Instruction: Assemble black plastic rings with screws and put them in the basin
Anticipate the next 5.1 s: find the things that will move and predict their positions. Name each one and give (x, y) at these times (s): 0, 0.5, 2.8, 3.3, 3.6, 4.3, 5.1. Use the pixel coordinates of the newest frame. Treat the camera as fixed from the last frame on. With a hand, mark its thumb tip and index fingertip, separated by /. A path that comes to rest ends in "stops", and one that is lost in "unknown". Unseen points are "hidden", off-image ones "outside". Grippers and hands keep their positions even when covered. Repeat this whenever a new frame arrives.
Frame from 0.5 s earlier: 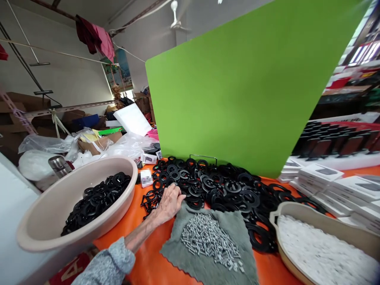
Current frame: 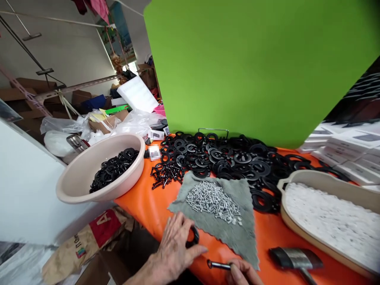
black mallet: (303, 269) (303, 269) hidden hidden (289, 277) (270, 267) (270, 267)
black plastic ring: (194, 236) (196, 242) (194, 242) (195, 242) (196, 244) (196, 243) (192, 248)
black plastic pin: hidden (222, 259) (195, 240) (196, 240) (197, 241) (197, 241) (186, 240)
left hand: (197, 251)/(193, 228) (199, 257)/(200, 233) (194, 239)/(196, 248) (192, 239)/(196, 248) (192, 239)/(197, 248) (192, 239)/(199, 245) (190, 242)/(190, 248)

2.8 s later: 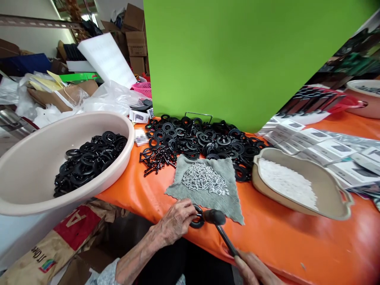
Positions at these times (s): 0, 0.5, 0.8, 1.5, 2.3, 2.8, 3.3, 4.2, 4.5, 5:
black plastic ring: (196, 217) (197, 216) (197, 217) (197, 217) (198, 223) (194, 220) (185, 216) (188, 209) (192, 211) (192, 222)
black plastic pin: (197, 215) (198, 214) (198, 215) (197, 215) (192, 217) (189, 215) (181, 212) hidden hidden hidden
left hand: (196, 214)/(199, 221) (194, 214)/(199, 221) (193, 214)/(198, 220) (193, 214)/(200, 218) (196, 218)/(196, 223) (194, 214)/(191, 220) (186, 210)/(184, 215) (185, 205)/(187, 208) (188, 209)/(193, 210) (188, 223)/(192, 225)

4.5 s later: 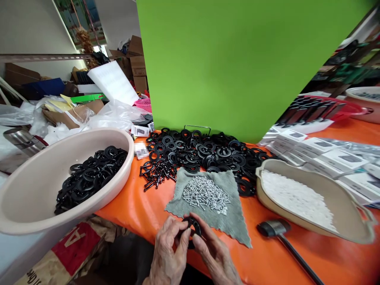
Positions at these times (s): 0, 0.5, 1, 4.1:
black plastic ring: (192, 232) (192, 244) (190, 249) (194, 236)
left hand: (188, 230)/(193, 231) (188, 246)/(193, 248) (184, 256)/(191, 257) (198, 241)/(201, 238)
right hand: (197, 235)/(190, 214) (197, 254)/(194, 226) (191, 260)/(186, 234) unknown

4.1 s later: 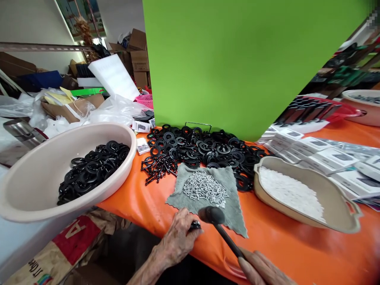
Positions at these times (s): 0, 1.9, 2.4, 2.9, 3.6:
black plastic pin: hidden (149, 187) (168, 217) (184, 218) (200, 224)
left hand: (198, 230)/(200, 228) (149, 188)/(151, 189) (167, 217)/(171, 213) (184, 220)/(182, 226) (202, 223)/(198, 233)

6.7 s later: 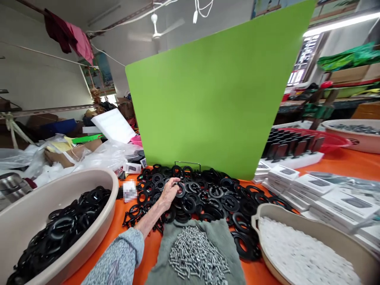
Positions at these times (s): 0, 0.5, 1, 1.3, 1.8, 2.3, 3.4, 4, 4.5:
black plastic ring: (179, 189) outside outside outside outside outside outside outside outside
left hand: (182, 187)/(185, 181) outside outside outside outside outside outside outside outside

